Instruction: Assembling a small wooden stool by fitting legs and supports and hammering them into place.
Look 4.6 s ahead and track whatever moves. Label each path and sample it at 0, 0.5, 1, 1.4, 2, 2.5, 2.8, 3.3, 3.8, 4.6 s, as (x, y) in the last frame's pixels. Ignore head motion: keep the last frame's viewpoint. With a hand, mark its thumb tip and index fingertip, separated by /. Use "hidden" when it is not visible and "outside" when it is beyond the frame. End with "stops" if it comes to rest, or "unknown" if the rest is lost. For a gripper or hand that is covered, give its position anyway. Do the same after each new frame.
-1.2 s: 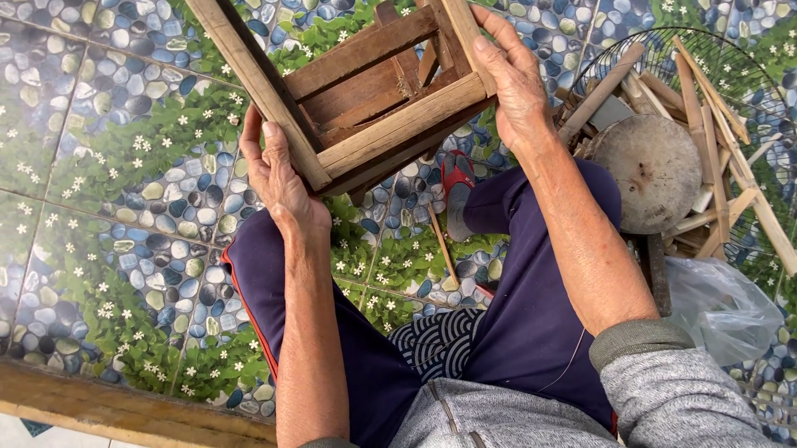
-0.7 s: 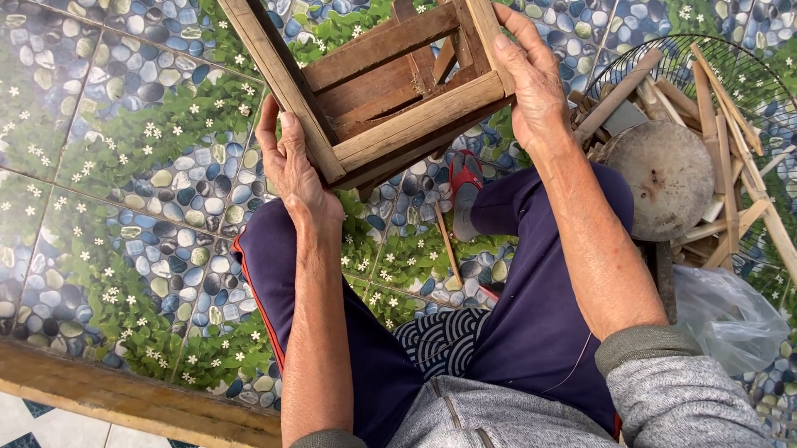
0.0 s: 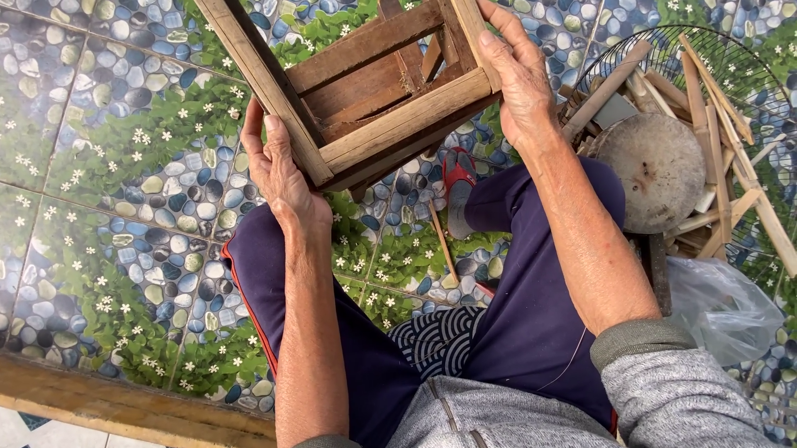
round wooden disc: (648, 172) (648, 172) (648, 172) (648, 172) (648, 172) (661, 178) (691, 172) (743, 53) (608, 18) (596, 18)
left hand: (270, 121)/(255, 100) (269, 121)/(255, 101) (283, 128)/(264, 110) (290, 139)/(272, 109) (282, 132)/(271, 114) (278, 126)/(261, 112) (282, 129)/(265, 119) (284, 127)/(267, 118) (284, 128)/(270, 119) (282, 127)/(274, 115)
right hand: (484, 39)/(485, 5) (485, 39)/(485, 5) (524, 40)/(517, 12) (668, 190)/(692, 185) (633, 229)/(623, 234) (645, 199)/(621, 205) (699, 204)/(672, 210) (782, 135)/(724, 143) (642, 81)/(600, 86) (624, 95)/(595, 99)

